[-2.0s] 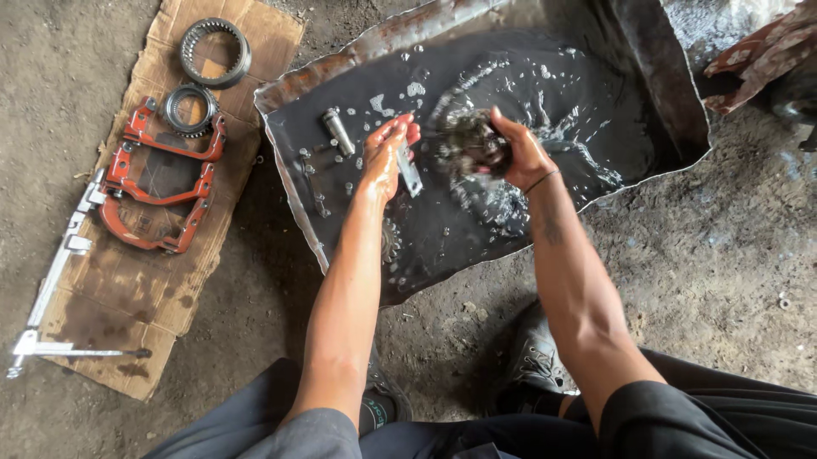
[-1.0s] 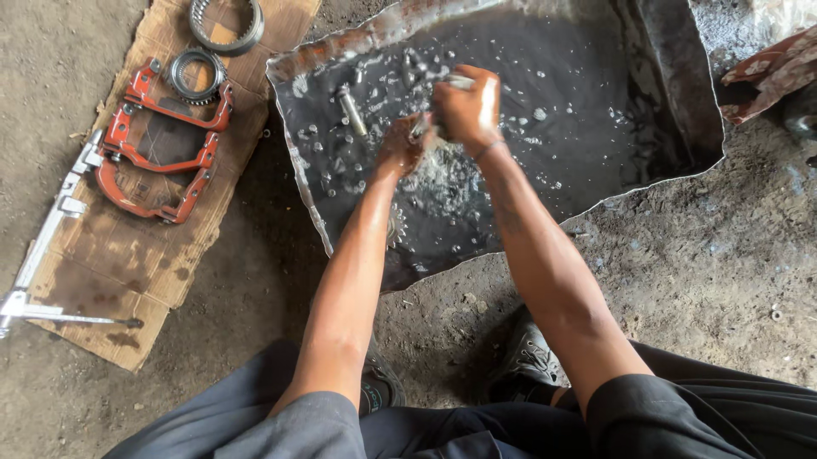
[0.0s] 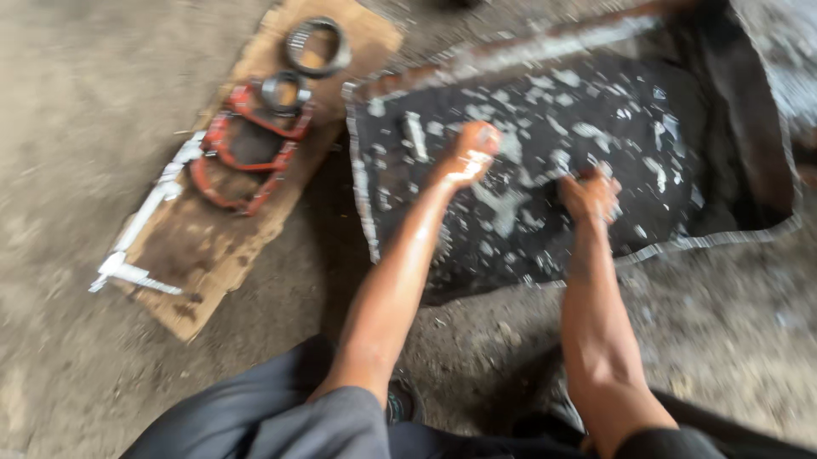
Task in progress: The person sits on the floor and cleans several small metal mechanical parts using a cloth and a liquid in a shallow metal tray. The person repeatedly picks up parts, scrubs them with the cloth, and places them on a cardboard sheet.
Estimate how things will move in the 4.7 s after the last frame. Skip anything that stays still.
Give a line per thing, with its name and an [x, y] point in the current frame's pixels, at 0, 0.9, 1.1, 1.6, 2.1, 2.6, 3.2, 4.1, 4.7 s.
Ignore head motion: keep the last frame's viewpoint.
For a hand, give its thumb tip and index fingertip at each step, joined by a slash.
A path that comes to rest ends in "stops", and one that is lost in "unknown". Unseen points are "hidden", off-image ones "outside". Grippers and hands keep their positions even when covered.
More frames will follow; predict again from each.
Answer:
wet grey cleaning cloth: [590, 185] [582, 182] [593, 187] [583, 186] [609, 183] [641, 172] [631, 159] [510, 162] [540, 153]
short flat metal bar with hole: hidden hidden [398, 128] [309, 170] [227, 209] stops
long notched flat metal bar with hole: hidden hidden hidden hidden hidden hidden [534, 186] [526, 161] [488, 179]
left hand: [501, 143]/[501, 141] [503, 99]/[482, 113] [372, 98]/[366, 99] [223, 233]/[195, 223] [401, 92]/[385, 81] [509, 207]/[500, 164] [512, 179]/[505, 182] [490, 160]/[502, 171] [455, 126]/[479, 155]
right hand: [563, 179]/[582, 175] [549, 180]/[572, 178] [556, 186]/[584, 185] [554, 191]/[578, 187] [573, 199]/[591, 183] [584, 187]/[622, 167] [599, 173]/[620, 157] [505, 170]/[517, 156] [521, 162]/[522, 151]

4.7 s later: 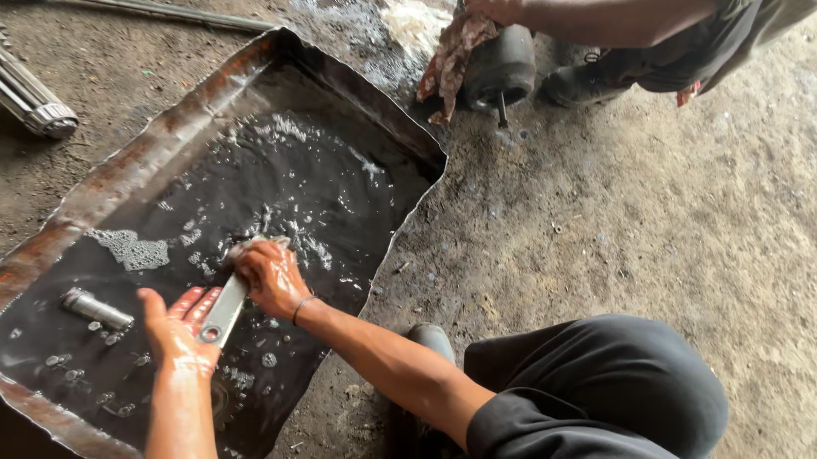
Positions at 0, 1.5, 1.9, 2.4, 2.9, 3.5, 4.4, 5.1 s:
wet grey cleaning cloth: [253, 251] [298, 228] [216, 270] [270, 229] [256, 238] [265, 243] [276, 240] [321, 217]
long notched flat metal bar with hole: [230, 303] [258, 279] [231, 266] [236, 280] [234, 280] [236, 280] [244, 274] [249, 273]
left hand: [138, 293]/[204, 289] [246, 311]/[234, 299] [215, 298]/[216, 283] [237, 306]/[226, 299] [237, 304]/[219, 287] [230, 301]/[219, 289] [235, 304]/[227, 277] [243, 302]/[233, 288]
right hand: [242, 271]/[234, 262] [284, 245]/[293, 225] [232, 304]/[222, 286] [285, 236]/[271, 227] [268, 251]/[245, 243] [269, 259]/[252, 242] [280, 256]/[276, 246] [318, 230]/[318, 200]

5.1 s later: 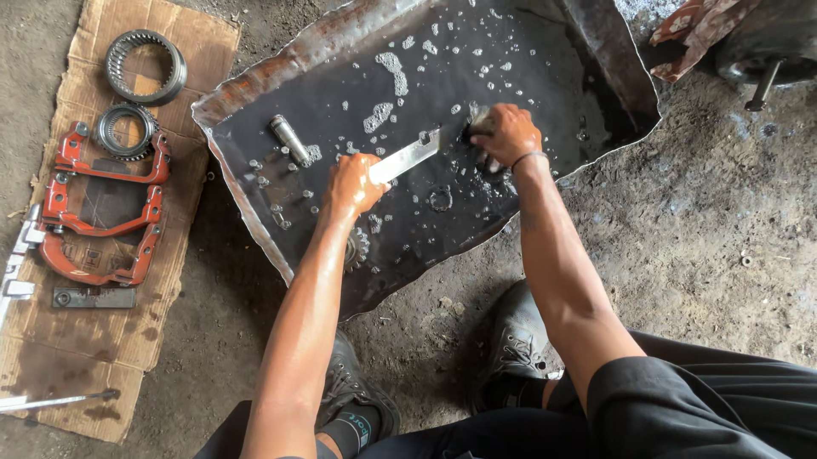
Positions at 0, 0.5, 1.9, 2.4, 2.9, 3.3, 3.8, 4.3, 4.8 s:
wet grey cleaning cloth: [484, 133] [433, 131] [435, 130] [363, 175] [458, 125] [480, 133] [452, 129] [430, 143] [379, 176]
long notched flat metal bar with hole: [402, 159] [402, 160] [402, 165] [401, 156] [415, 164] [419, 158] [417, 162] [408, 169] [422, 158]
left hand: [387, 184]/[383, 166] [384, 183]/[383, 162] [362, 126]/[380, 156] [337, 120]/[354, 135] [395, 178]/[388, 176] [387, 175]/[397, 152] [386, 193]/[389, 157] [387, 184]/[391, 173] [365, 133]/[376, 148]
right hand: [475, 145]/[488, 113] [435, 140]/[430, 128] [438, 141]/[435, 129] [375, 191]/[360, 177] [470, 130]/[466, 119] [504, 120]/[506, 113] [465, 130]/[465, 119] [434, 153]/[427, 147] [378, 190]/[372, 179]

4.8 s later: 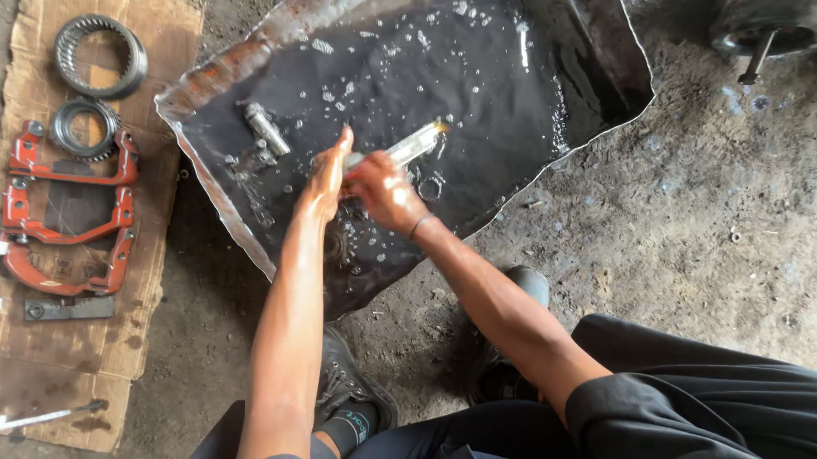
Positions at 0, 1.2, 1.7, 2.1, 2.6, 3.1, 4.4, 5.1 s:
wet grey cleaning cloth: [359, 173] [515, 82] [432, 110] [375, 78] [418, 50] [476, 98] [392, 91] [355, 173]
long notched flat metal bar with hole: [403, 150] [407, 143] [391, 132] [402, 118] [417, 100] [373, 68] hidden [306, 170]
left hand: [341, 129]/[355, 143] [388, 159]/[383, 198] [368, 139]/[361, 137] [391, 108]/[378, 93] [427, 103]/[412, 94] [385, 48]/[375, 69] [387, 124]/[381, 105] [227, 116]/[251, 128]
right hand: [358, 188]/[351, 176] [489, 93]/[521, 58] [432, 77]/[421, 81] [373, 56]/[349, 39] [404, 33]/[439, 3] [485, 46]/[486, 73] [382, 99]/[388, 77] [347, 194]/[351, 163]

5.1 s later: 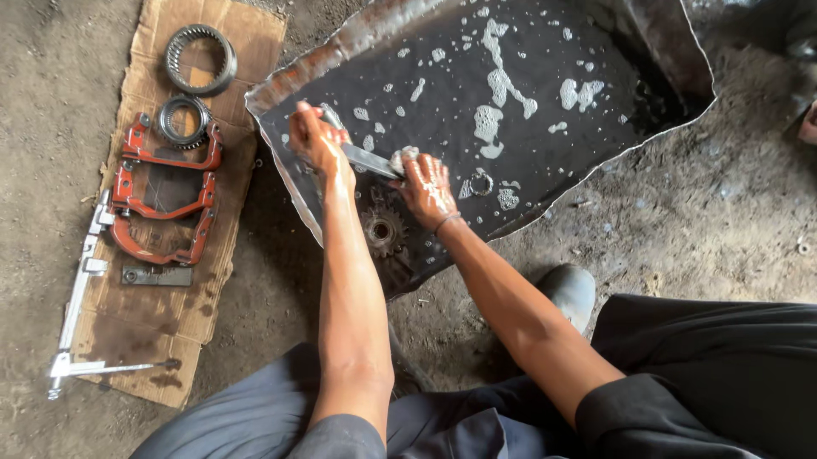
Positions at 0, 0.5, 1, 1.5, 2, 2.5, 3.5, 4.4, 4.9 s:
wet grey cleaning cloth: [405, 163] [415, 162] [450, 128] [453, 134] [404, 131] [425, 132] [428, 135] [433, 115] [404, 142]
long notched flat metal bar with hole: [361, 157] [366, 163] [366, 135] [363, 140] [326, 86] [335, 116] [336, 98] [321, 83] [339, 88]
left hand: [300, 104]/[318, 117] [287, 125]/[310, 141] [250, 108]/[288, 125] [323, 116]/[367, 119] [323, 78]/[365, 94] [329, 95]/[369, 112] [320, 82]/[366, 61] [305, 73]/[353, 85] [337, 87]/[370, 107]
right hand: [395, 182]/[401, 154] [411, 176]/[414, 147] [444, 120]/[438, 116] [442, 103]/[442, 135] [398, 151]/[395, 116] [415, 122]/[411, 121] [441, 120]/[414, 116] [421, 135]/[414, 109] [392, 163]/[402, 150]

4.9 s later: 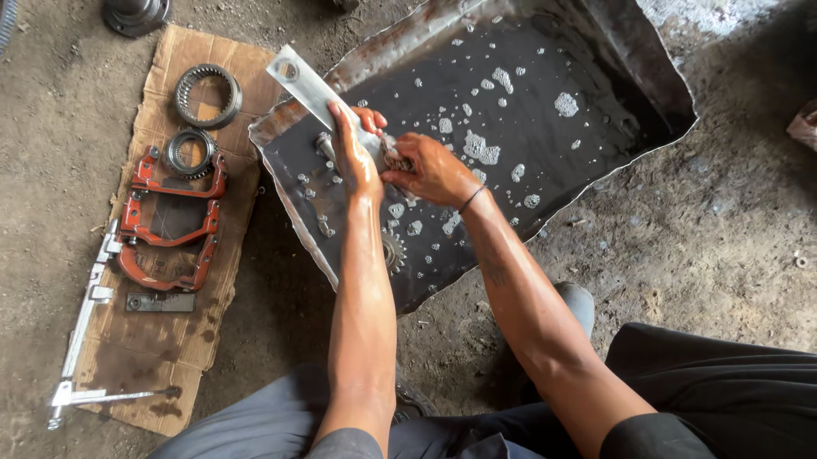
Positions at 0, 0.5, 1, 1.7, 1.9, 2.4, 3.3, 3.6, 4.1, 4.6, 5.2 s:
wet grey cleaning cloth: [397, 158] [390, 166] [388, 173] [397, 178] [404, 191] [415, 206] [570, 127] [524, 142] [474, 149] [431, 192] [575, 136]
long notched flat metal bar with hole: [332, 110] [328, 115] [332, 128] [353, 133] [361, 132] [377, 134] [368, 151] [371, 154] [361, 158] [346, 155] [362, 151]
left hand: [330, 109]/[362, 126] [333, 112]/[360, 132] [340, 117]/[362, 139] [355, 123]/[375, 148] [364, 126]/[383, 150] [380, 133]/[396, 157] [367, 119]/[373, 131] [367, 125]/[369, 128] [353, 137]/[363, 113] [327, 135]/[345, 97] [338, 128]/[384, 84]
right hand: [386, 179]/[395, 165] [384, 185]/[390, 173] [397, 197]/[391, 182] [395, 203]/[394, 192] [391, 204]/[393, 193] [395, 209]/[395, 200] [523, 150]/[561, 115] [535, 121]/[559, 114] [478, 137]/[473, 130] [422, 199]/[418, 186] [543, 138]/[570, 122]

